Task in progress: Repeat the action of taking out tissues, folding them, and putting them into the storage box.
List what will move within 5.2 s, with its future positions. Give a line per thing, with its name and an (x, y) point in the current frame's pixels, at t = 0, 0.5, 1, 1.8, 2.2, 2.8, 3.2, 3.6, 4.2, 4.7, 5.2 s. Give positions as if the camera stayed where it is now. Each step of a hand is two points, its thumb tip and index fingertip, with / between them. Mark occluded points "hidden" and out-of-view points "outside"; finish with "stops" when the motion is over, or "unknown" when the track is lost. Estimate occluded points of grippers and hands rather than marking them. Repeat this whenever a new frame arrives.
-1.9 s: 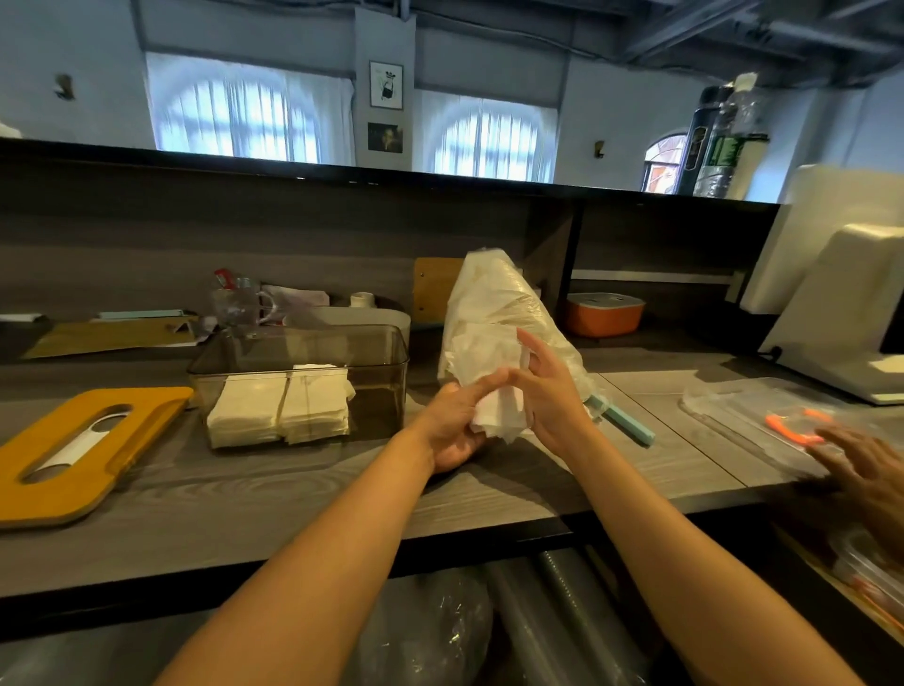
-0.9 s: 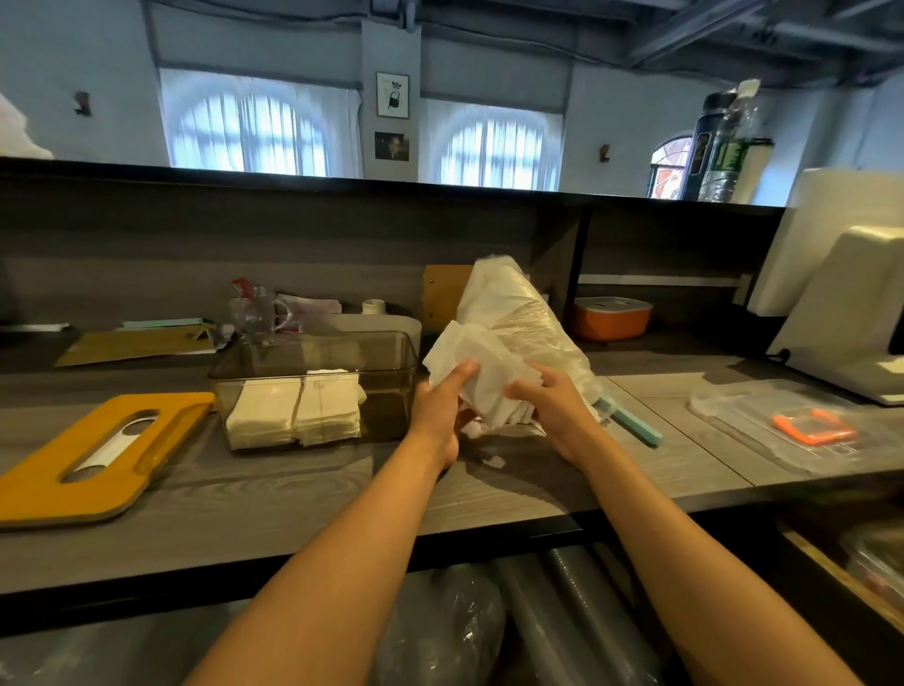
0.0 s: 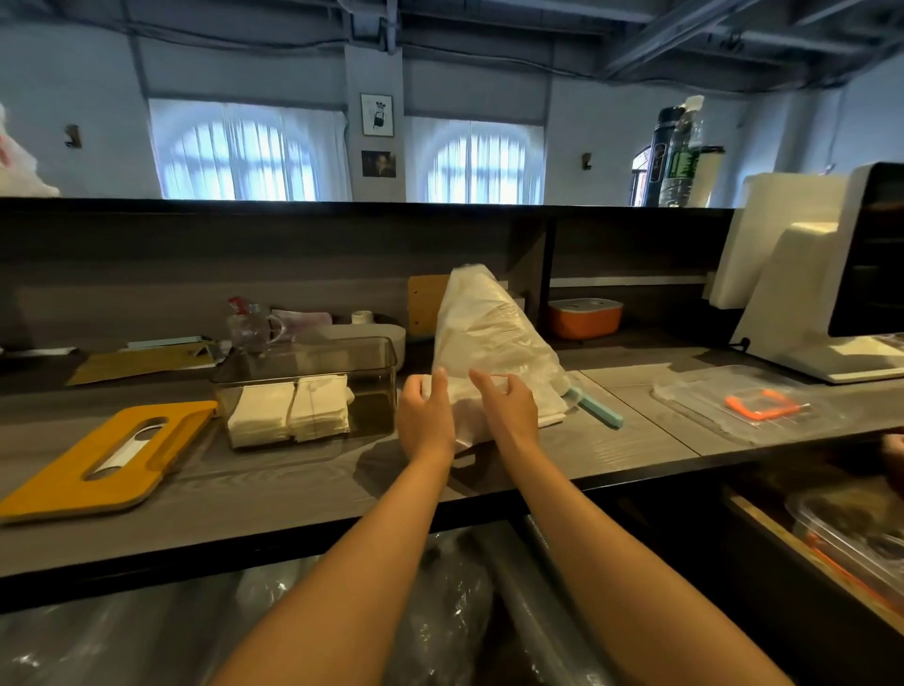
stack of white tissues: (468, 410) (466, 414) (470, 414) (471, 418) (467, 421) (493, 411) (457, 394) (450, 397) (471, 417) (471, 417) (479, 426)
left hand: (435, 367)/(443, 386) (424, 380)/(430, 392) (434, 377)/(442, 385) (437, 376)/(450, 392) (427, 363)/(440, 402) (494, 410)/(493, 402) (442, 373)/(440, 381) (445, 377)/(436, 378) (440, 375)/(442, 384) (431, 375)/(439, 377) (461, 372)/(469, 409)
right hand: (474, 368)/(494, 374) (486, 371)/(485, 379) (489, 379)/(487, 384) (485, 372)/(481, 376) (474, 372)/(466, 368) (501, 377)/(512, 365) (482, 368)/(465, 376) (468, 401)/(449, 383) (484, 377)/(493, 373) (486, 375)/(489, 373) (499, 367)/(490, 405)

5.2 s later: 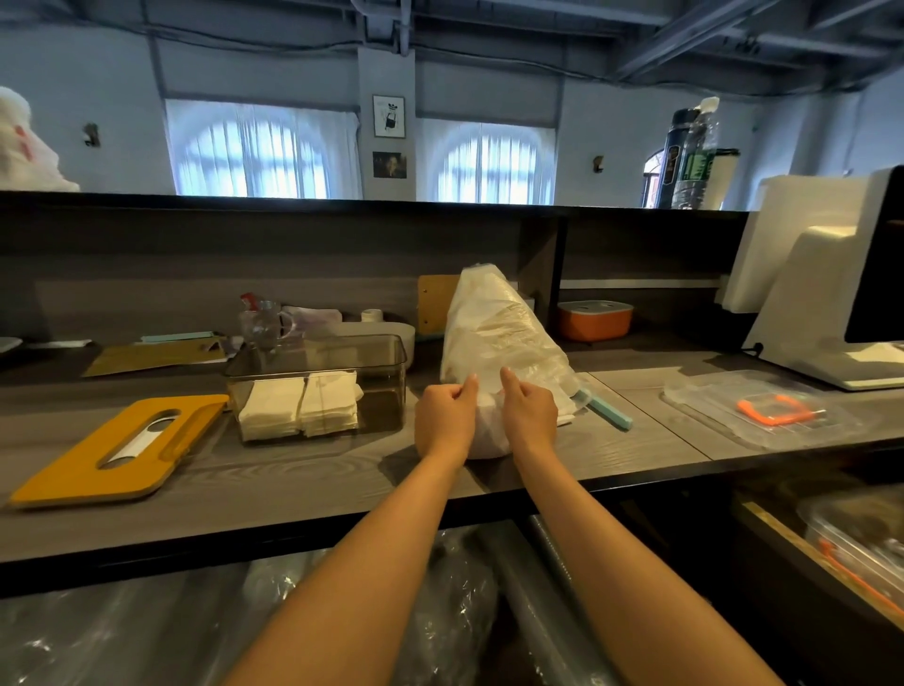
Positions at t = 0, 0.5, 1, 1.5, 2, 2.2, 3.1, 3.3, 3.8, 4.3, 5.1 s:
stack of white tissues: (487, 424) (474, 413) (486, 417) (472, 406) (397, 339) (376, 319) (382, 386) (383, 396) (377, 403) stops
left hand: (470, 370)/(477, 408) (443, 363)/(449, 404) (490, 401)/(485, 396) (449, 372)/(456, 379) (376, 316)/(385, 333) (363, 302)/(363, 312) (361, 367)/(360, 377) (363, 370)/(360, 381) (328, 317)/(329, 362) (323, 300)/(331, 340) (314, 290)/(339, 331)
right hand: (508, 366)/(499, 404) (484, 402)/(483, 373) (502, 373)/(502, 366) (485, 373)/(476, 370) (409, 333)/(408, 326) (388, 300)/(394, 295) (387, 328)/(395, 314) (383, 326)/(393, 313) (337, 327)/(348, 358) (349, 313)/(362, 343) (341, 305)/(351, 340)

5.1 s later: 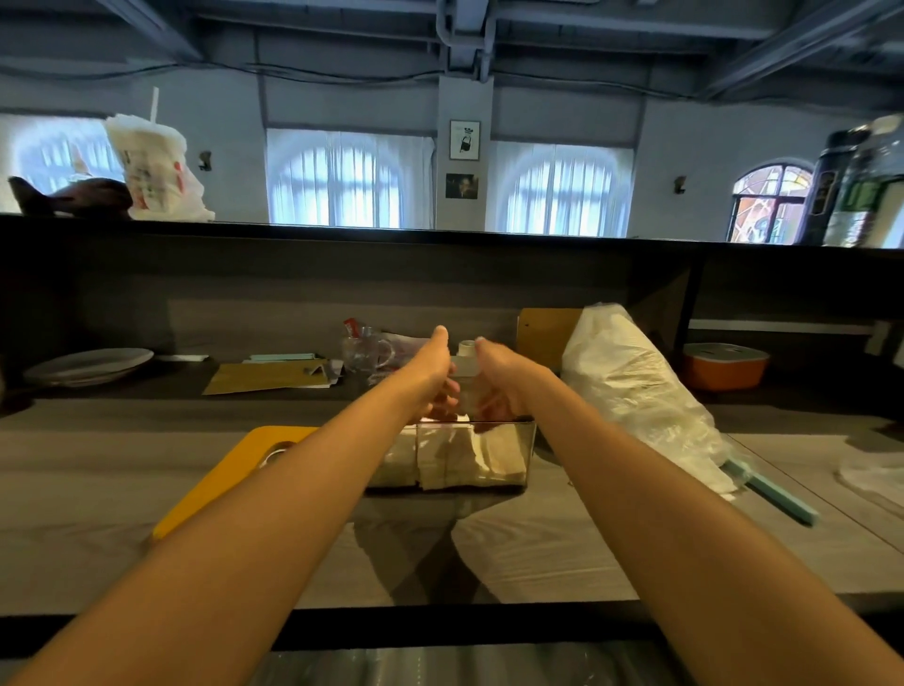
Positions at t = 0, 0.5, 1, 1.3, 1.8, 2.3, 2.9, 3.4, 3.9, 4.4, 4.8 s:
stack of white tissues: hidden hidden hidden hidden (636, 454) (680, 440) (641, 444) (618, 424) (627, 436) stops
left hand: (441, 332)/(460, 375) (568, 357)/(597, 376) (661, 417)/(678, 441) (638, 401)/(636, 409) (608, 396)/(634, 427) (608, 399)/(623, 410) (635, 395)/(642, 398) (608, 400)/(613, 401) (614, 402)/(617, 402) (606, 415)/(611, 417) (594, 411)/(607, 421)
right hand: (466, 347)/(470, 384) (656, 350)/(608, 367) (704, 420)/(669, 437) (668, 423)/(681, 411) (615, 458)/(646, 415) (675, 408)/(694, 391) (626, 389)/(630, 388) (630, 400)/(630, 389) (644, 401)/(637, 413) (655, 387)/(648, 383) (676, 380)/(663, 380)

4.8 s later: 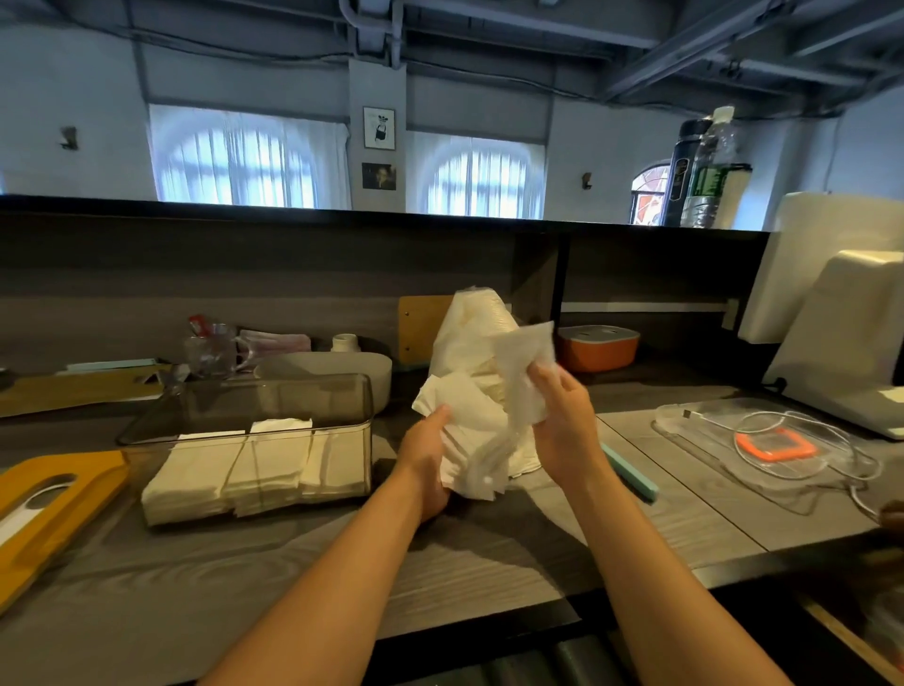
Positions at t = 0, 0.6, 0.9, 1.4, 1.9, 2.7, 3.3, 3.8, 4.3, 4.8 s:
stack of white tissues: (473, 431) (465, 429) (475, 435) (479, 450) (489, 430) (482, 429) (487, 420) (471, 425) (447, 417) (433, 417)
left hand: (448, 402)/(465, 412) (459, 410)/(455, 407) (431, 390)/(464, 397) (477, 394)/(480, 393) (487, 429)/(489, 412) (487, 407)/(474, 395) (474, 408)/(472, 386) (419, 387)/(464, 385) (434, 392)/(439, 391) (413, 397)/(426, 397)
right hand: (519, 363)/(509, 364) (493, 376)/(484, 383) (491, 385)/(491, 398) (477, 398)/(477, 404) (523, 378)/(524, 369) (509, 385)/(509, 385) (495, 384)/(504, 377) (475, 396)/(479, 388) (488, 378)/(470, 388) (476, 421)/(472, 420)

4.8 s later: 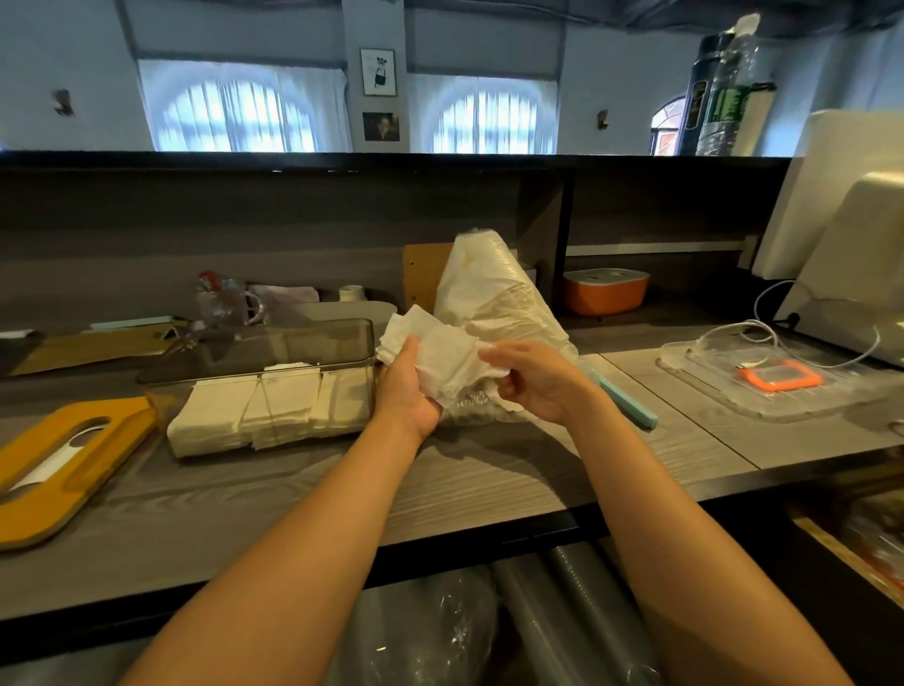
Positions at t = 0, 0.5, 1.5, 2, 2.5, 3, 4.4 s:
stack of white tissues: (436, 356) (468, 362) (451, 359) (462, 361) (520, 391) (530, 406) (538, 411)
left hand: (417, 338)/(430, 339) (417, 318)/(458, 332) (441, 339)/(442, 333) (450, 338)/(441, 334) (507, 383)/(496, 357) (506, 351)/(516, 352) (501, 353)/(508, 358)
right hand: (477, 358)/(473, 357) (514, 304)/(513, 296) (477, 328)/(478, 309) (468, 364)/(469, 340) (535, 379)/(542, 358) (540, 362)/(541, 349) (572, 360)/(556, 377)

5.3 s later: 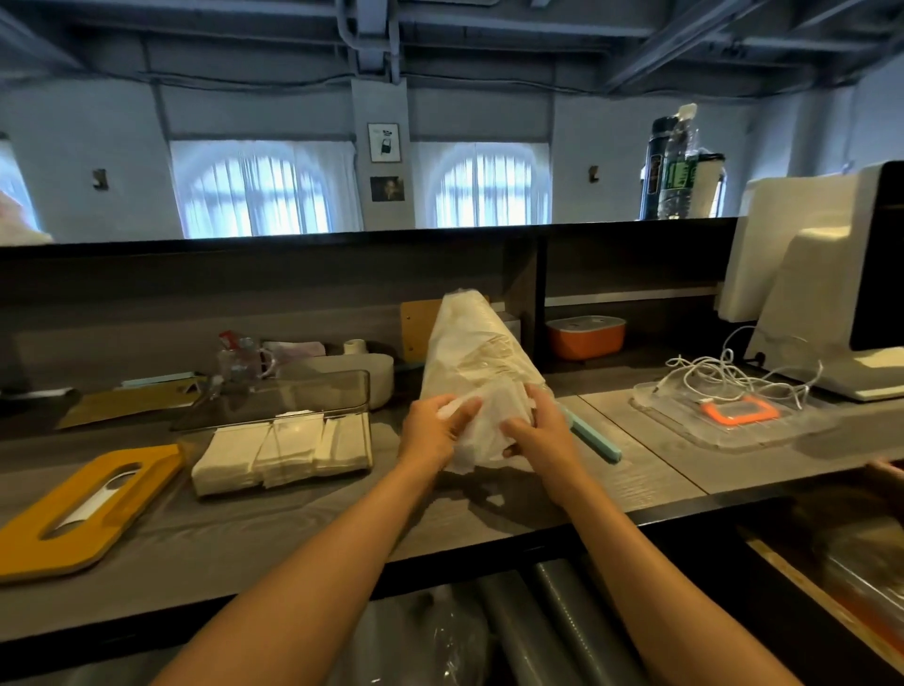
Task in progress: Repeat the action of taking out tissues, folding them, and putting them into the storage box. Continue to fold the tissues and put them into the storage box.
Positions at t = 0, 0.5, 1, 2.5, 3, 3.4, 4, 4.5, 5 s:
stack of white tissues: (484, 423) (505, 428) (474, 422) (502, 467) (419, 409) (341, 405) (344, 378) (348, 413) (343, 426)
left hand: (479, 394)/(477, 406) (489, 399)/(479, 414) (469, 420)/(454, 405) (482, 413)/(487, 458) (412, 384)/(412, 388) (326, 378)/(334, 388) (338, 379)/(327, 389) (339, 391)/(329, 397) (290, 355)/(296, 402)
right hand: (499, 420)/(508, 381) (509, 380)/(514, 380) (500, 419)/(501, 395) (504, 404)/(510, 441) (431, 398)/(433, 383) (344, 378)/(346, 393) (346, 364)/(356, 355) (360, 361)/(373, 343) (289, 353)/(297, 375)

